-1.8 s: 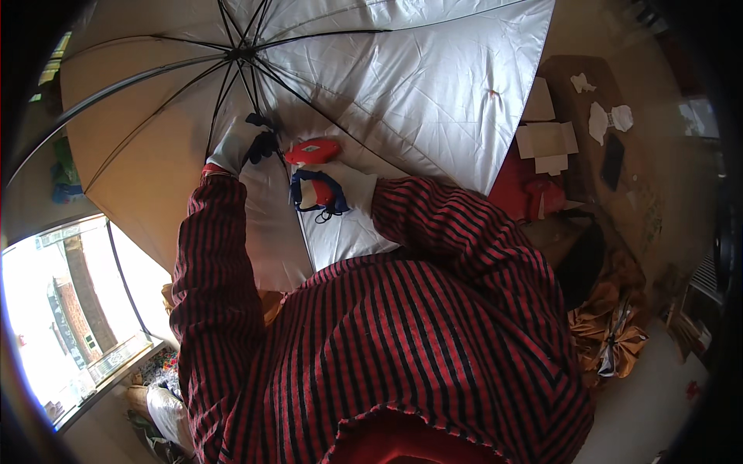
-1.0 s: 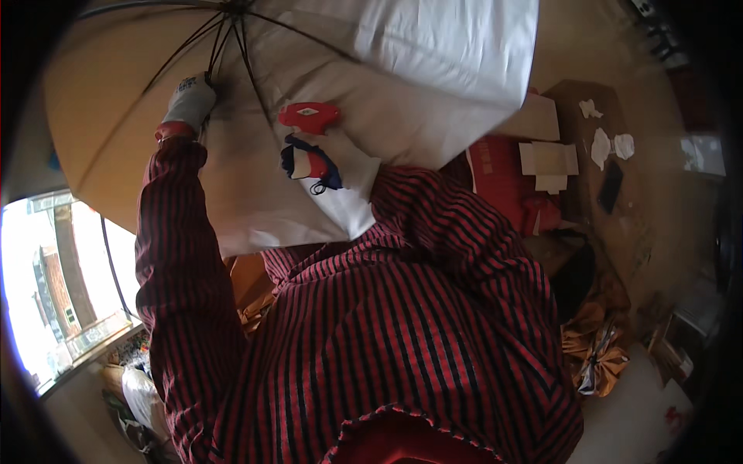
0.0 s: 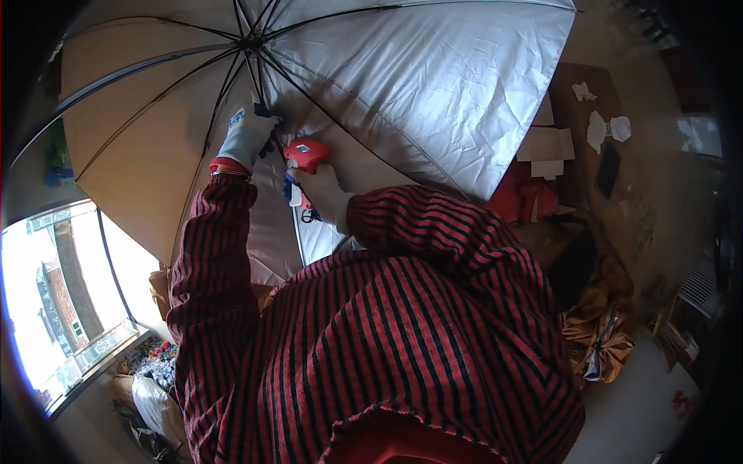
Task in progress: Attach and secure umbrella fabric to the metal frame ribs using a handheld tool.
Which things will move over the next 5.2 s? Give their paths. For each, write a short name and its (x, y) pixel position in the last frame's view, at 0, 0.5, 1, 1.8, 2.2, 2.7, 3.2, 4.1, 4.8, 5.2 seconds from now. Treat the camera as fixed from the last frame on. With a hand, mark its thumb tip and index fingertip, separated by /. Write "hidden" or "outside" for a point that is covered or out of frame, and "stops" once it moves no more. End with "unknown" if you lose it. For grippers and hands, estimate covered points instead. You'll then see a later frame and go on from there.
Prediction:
tan umbrella with silver lining: (290, 93) (293, 98) (288, 95) (268, 82) (279, 89) (289, 88) (289, 92) (279, 81) (295, 59) (286, 43)
red handheld tagging gun: (306, 158) (309, 157) (310, 151) (305, 131) (323, 120) (320, 134) (312, 146) (314, 135) (596, 125) hidden
left hand: (275, 117)/(272, 127) (269, 115)/(270, 122) (266, 115)/(267, 123) (228, 94)/(222, 97) (234, 102)/(206, 93) (277, 105)/(277, 114) (279, 107)/(277, 115) (278, 108)/(280, 113) (249, 94)/(253, 88) (197, 48)/(231, 46)
right hand: (290, 170)/(290, 174) (295, 166)/(293, 172) (300, 164)/(296, 167) (290, 145)/(286, 149) (306, 135)/(308, 136) (305, 150)/(309, 150) (297, 160)/(297, 163) (302, 146)/(301, 148) (584, 129)/(568, 112) (478, 196)/(487, 189)

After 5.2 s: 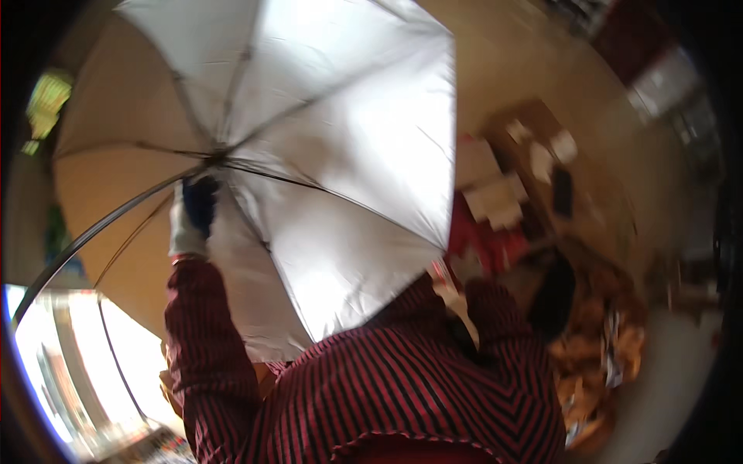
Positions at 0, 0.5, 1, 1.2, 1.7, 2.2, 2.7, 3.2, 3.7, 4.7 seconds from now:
tan umbrella with silver lining: (250, 168) (230, 149) (53, 251) (41, 339) hidden (73, 418) (101, 405) (165, 390) (171, 373) (198, 378)
left hand: (178, 179)/(205, 175) (217, 192)/(225, 189) (37, 247)/(44, 249) unknown
right hand: (450, 264)/(458, 254) (458, 248)/(469, 238) (442, 210)/(455, 191) (374, 200)/(377, 177) (199, 403)/(205, 402) (203, 372)/(209, 383) (230, 363)/(235, 374) (256, 354)/(266, 363) (282, 320)/(290, 326) (208, 344)/(190, 328)

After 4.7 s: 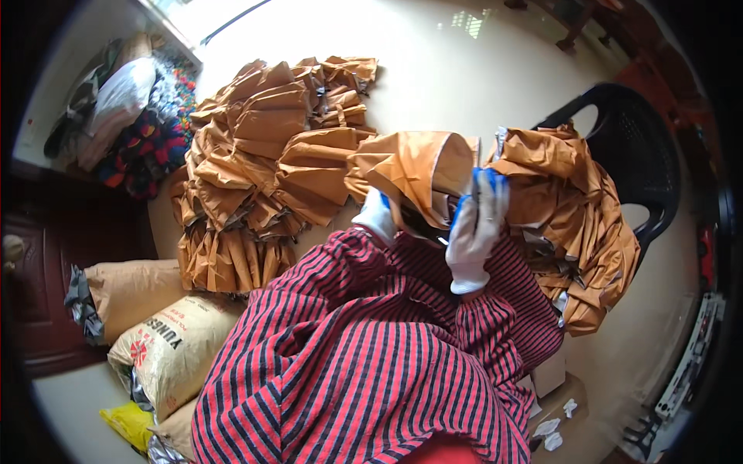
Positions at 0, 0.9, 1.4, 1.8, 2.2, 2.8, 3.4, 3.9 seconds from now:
tan umbrella with silver lining: (412, 180) (454, 222) (454, 222) (454, 222) (454, 222) hidden hidden hidden
tan umbrella with silver lining: hidden (537, 167) (566, 171) (598, 209) (598, 212) (549, 130) (500, 131) (450, 45)
left hand: (384, 174)/(400, 168) (446, 137)/(435, 104) (609, 114)/(607, 100) (658, 139)/(659, 140) (660, 143)/(664, 135) (454, 260)/(460, 252) (476, 197)/(486, 183) (426, 91)/(428, 101)
right hand: (466, 201)/(478, 173) (554, 312)/(568, 309) (533, 303)/(537, 290) (553, 270)/(522, 254) (550, 247)/(537, 264) (497, 206)/(499, 206) (509, 224)/(514, 224) (427, 201)/(415, 219)

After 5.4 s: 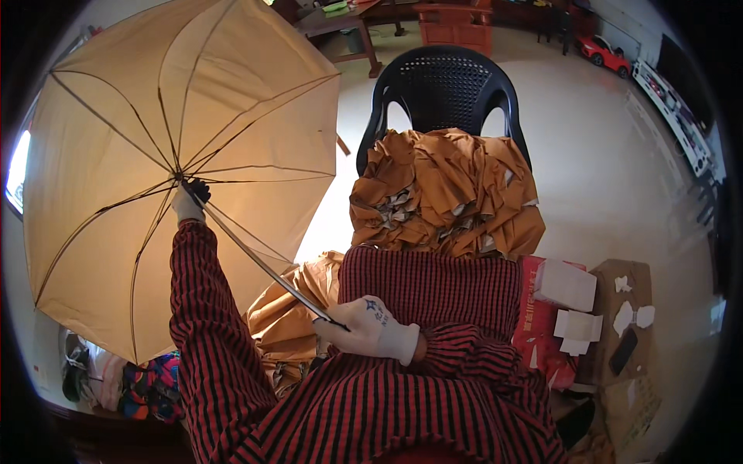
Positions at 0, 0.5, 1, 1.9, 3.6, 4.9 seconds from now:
tan umbrella with silver lining: (180, 174) (210, 129) (367, 146) (442, 171) (453, 240) (438, 210)
left hand: (180, 179)/(197, 179) (178, 130)/(184, 136) (294, 117)/(287, 128) (517, 364)/(541, 331) (472, 325)/(483, 310) (423, 278)/(412, 267)
right hand: (318, 325)/(333, 327) (386, 233)/(381, 229) (565, 209)/(583, 197) (550, 334)/(543, 333) (586, 340)/(581, 334) (498, 253)/(501, 233)

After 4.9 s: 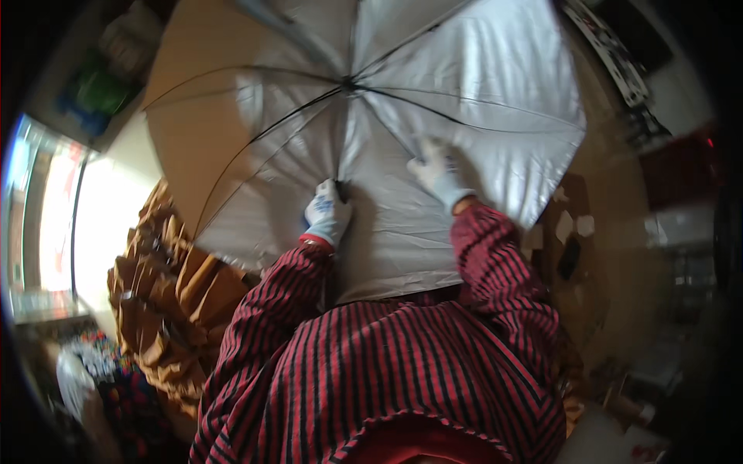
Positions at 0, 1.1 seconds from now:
left hand: (348, 197)/(334, 187) (325, 188)/(318, 181)
right hand: (427, 159)/(427, 139) (584, 187)/(581, 188)

